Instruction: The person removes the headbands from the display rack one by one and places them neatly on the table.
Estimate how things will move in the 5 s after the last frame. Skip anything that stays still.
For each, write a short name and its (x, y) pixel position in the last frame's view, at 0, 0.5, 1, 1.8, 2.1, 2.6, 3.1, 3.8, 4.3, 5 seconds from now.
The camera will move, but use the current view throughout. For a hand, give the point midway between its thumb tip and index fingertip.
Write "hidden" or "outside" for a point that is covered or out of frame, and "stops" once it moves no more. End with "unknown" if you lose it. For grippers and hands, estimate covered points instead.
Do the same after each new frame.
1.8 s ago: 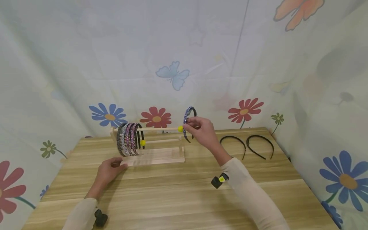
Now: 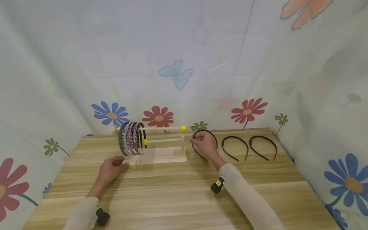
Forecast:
right hand: (188, 138) (189, 141) (190, 142) (188, 144) (189, 144) (192, 140) (188, 141) (168, 143) (152, 145) (139, 145)

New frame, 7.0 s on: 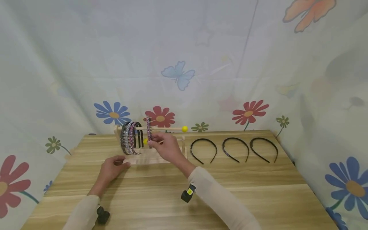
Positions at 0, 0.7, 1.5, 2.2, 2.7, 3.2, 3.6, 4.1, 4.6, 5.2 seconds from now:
pink beaded headband: (149, 131) (155, 127) (167, 123) (183, 120) (198, 122) (217, 127) (229, 134) (244, 143) (260, 153) (276, 166)
right hand: (146, 139) (152, 135) (163, 130) (178, 125) (192, 126) (208, 129) (217, 134) (230, 141) (243, 149) (257, 161)

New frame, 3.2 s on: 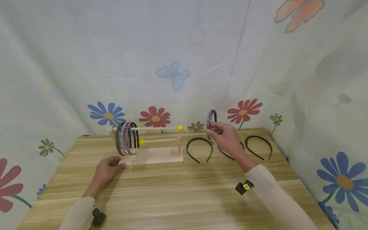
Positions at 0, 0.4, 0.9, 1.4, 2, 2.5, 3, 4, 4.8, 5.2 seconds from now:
pink beaded headband: (212, 126) (224, 133) (239, 141) (254, 151) (270, 163) (278, 171) (281, 176) (279, 178) stops
right hand: (203, 128) (212, 133) (225, 140) (238, 147) (252, 159) (258, 165) (259, 169) (258, 169) (249, 154) (232, 146)

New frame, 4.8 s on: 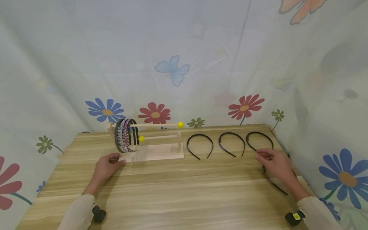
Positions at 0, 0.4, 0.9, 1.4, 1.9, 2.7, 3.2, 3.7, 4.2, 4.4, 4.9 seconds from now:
pink-purple beaded headband: (129, 134) (129, 134) (129, 134) (129, 134) (129, 134) (129, 134) (129, 134) (133, 132) (138, 129) (141, 128) (147, 123)
right hand: (250, 152) (233, 143) (202, 136) (173, 133) (148, 135) (125, 141) (123, 142) (127, 140) (133, 136) (137, 135) (142, 131)

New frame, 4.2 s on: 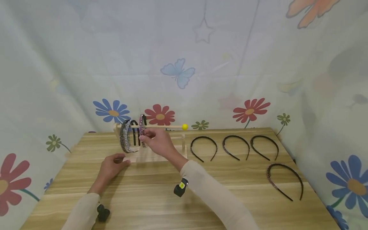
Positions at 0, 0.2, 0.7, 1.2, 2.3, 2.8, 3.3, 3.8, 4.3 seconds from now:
pink-purple beaded headband: (143, 130) (145, 129) (151, 125) (155, 121) (178, 115) (191, 115) (199, 120) (209, 127) (219, 138)
right hand: (138, 137) (142, 136) (147, 132) (151, 128) (173, 121) (184, 121) (190, 124) (198, 127) (206, 135)

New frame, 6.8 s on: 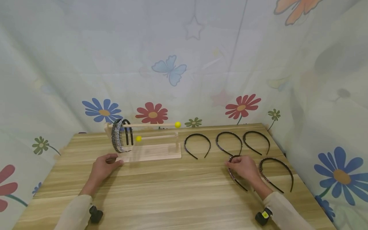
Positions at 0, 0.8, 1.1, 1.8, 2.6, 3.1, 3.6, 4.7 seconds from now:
right hand: (223, 163) (222, 164) (224, 162) (210, 140) (170, 133) (141, 136) (124, 141) (118, 142)

